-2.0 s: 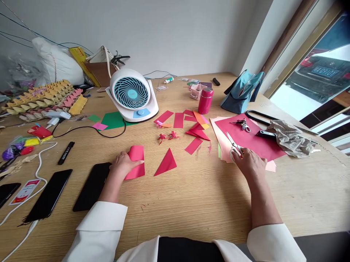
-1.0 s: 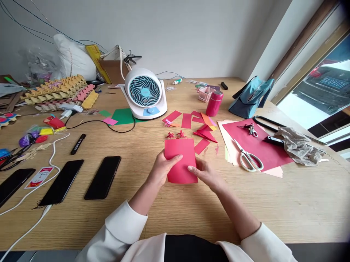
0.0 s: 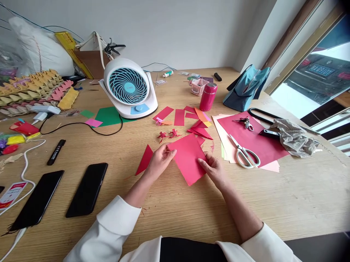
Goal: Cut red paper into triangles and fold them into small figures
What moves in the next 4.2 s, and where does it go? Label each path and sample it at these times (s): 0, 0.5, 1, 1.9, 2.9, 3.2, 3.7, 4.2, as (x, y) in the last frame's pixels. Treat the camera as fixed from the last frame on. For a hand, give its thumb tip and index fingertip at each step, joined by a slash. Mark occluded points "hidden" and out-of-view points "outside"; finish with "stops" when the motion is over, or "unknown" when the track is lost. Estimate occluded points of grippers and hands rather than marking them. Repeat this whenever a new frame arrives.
red paper sheet: (189, 158) (187, 155) (190, 163) (186, 159) (186, 149) (189, 150) (180, 163) (177, 172)
left hand: (176, 150)/(175, 145) (178, 153)/(176, 149) (179, 153)/(180, 152) (183, 158)/(184, 153) (176, 152)/(176, 143) (176, 152)/(178, 146) (172, 152)/(172, 152) (177, 162)/(181, 164)
right hand: (198, 158)/(197, 160) (203, 156)/(203, 150) (202, 158)/(203, 160) (197, 164)/(191, 160) (196, 164)/(195, 158) (199, 161)/(197, 157) (194, 169)/(193, 169) (193, 171)/(193, 172)

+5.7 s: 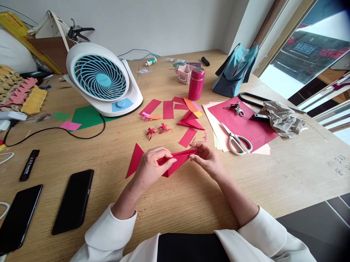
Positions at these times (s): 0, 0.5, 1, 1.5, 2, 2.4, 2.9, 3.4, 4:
red paper sheet: (176, 162) (181, 161) (180, 162) (181, 162) (177, 162) (173, 169) (174, 171) (174, 171) (168, 168)
left hand: (175, 158)/(173, 162) (176, 161)/(174, 165) (177, 162)/(174, 167) (176, 162)/(174, 167) (172, 158)/(170, 161) (173, 159)/(170, 162) (174, 162)/(171, 163) (173, 163)/(170, 159) (181, 186)/(183, 172)
right hand: (190, 156)/(191, 149) (195, 152)/(194, 149) (198, 150)/(196, 149) (199, 149)/(197, 150) (195, 150)/(195, 152) (194, 161)/(188, 163) (194, 165)/(188, 167) (191, 168)/(186, 172) (187, 170)/(180, 171)

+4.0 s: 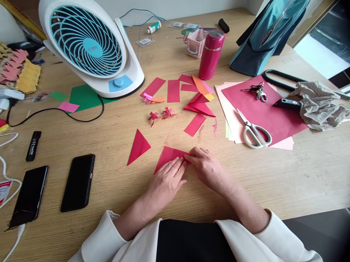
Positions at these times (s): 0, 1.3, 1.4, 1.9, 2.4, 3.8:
red paper sheet: (170, 158) (171, 160) (170, 160) (172, 159) (175, 162) (185, 141)
left hand: (183, 178)/(187, 163) (194, 192)/(186, 164) (196, 194)/(186, 164) (192, 196)/(184, 167) (172, 188)/(168, 167) (171, 134)/(166, 139)
right hand: (191, 162)/(184, 161) (193, 182)/(187, 163) (192, 183)/(187, 163) (192, 180)/(192, 161) (195, 175)/(200, 155) (185, 147)/(183, 145)

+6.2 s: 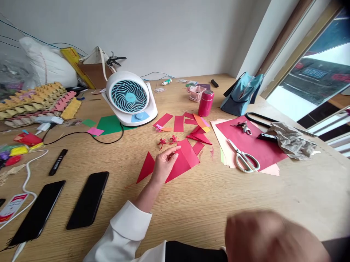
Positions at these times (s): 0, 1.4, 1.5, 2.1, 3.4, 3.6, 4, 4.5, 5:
red paper sheet: (182, 160) (168, 143) (170, 144) (176, 148) (177, 149) (177, 149) (180, 152) stops
white-handled scissors: (244, 158) (196, 175) (197, 176) (197, 178) (198, 177) stops
left hand: (179, 154)/(180, 147) (169, 146)/(166, 132) (170, 147)/(167, 132) (177, 153)/(175, 136) (177, 152)/(176, 137) (178, 152)/(177, 137) (181, 154)/(180, 139) stops
right hand: outside (193, 179)/(192, 182) (193, 181)/(191, 184) (192, 181)/(192, 188) (192, 181)/(197, 189) (191, 181)/(196, 190) (192, 179)/(195, 188) stops

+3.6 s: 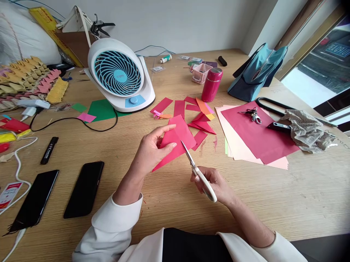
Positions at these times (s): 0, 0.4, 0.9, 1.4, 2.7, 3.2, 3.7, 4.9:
red paper sheet: (176, 140) (179, 143) (181, 145) (181, 145) (184, 149) (181, 153) (182, 161) (185, 167)
red paper offcut strip: hidden hidden hidden hidden hidden (191, 136) (182, 121) (182, 121)
left hand: (177, 145)/(176, 126) (180, 147)/(180, 128) (181, 148)/(181, 130) (183, 148)/(182, 130) (188, 153)/(186, 128) (179, 139)/(174, 147) (184, 142)/(175, 152) (189, 146)/(177, 156)

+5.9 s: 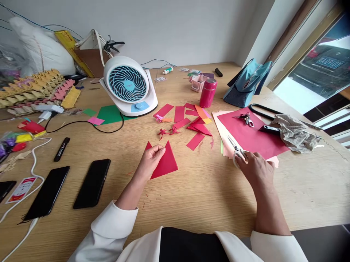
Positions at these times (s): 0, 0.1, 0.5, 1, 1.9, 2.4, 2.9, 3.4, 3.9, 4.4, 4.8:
red paper sheet: (166, 163) (167, 165) (182, 182) (177, 171) (181, 162) (184, 171) (186, 174) stops
left hand: (168, 149)/(164, 155) (168, 151)/(165, 158) (187, 171)/(188, 175) (170, 156)/(171, 157) (178, 168)/(183, 169) (181, 174)/(183, 174) (183, 173)/(183, 177) (181, 171)/(183, 175) (178, 167)/(179, 171) stops
right hand: (237, 155)/(243, 158) (240, 157)/(245, 159) (193, 169)/(190, 162) (189, 169)/(188, 166) (191, 166)/(190, 168) (194, 174)/(193, 177) (196, 173)/(194, 174) (197, 171)/(196, 173) (194, 170)/(197, 174) (195, 171)/(197, 174) (201, 175)/(199, 174)

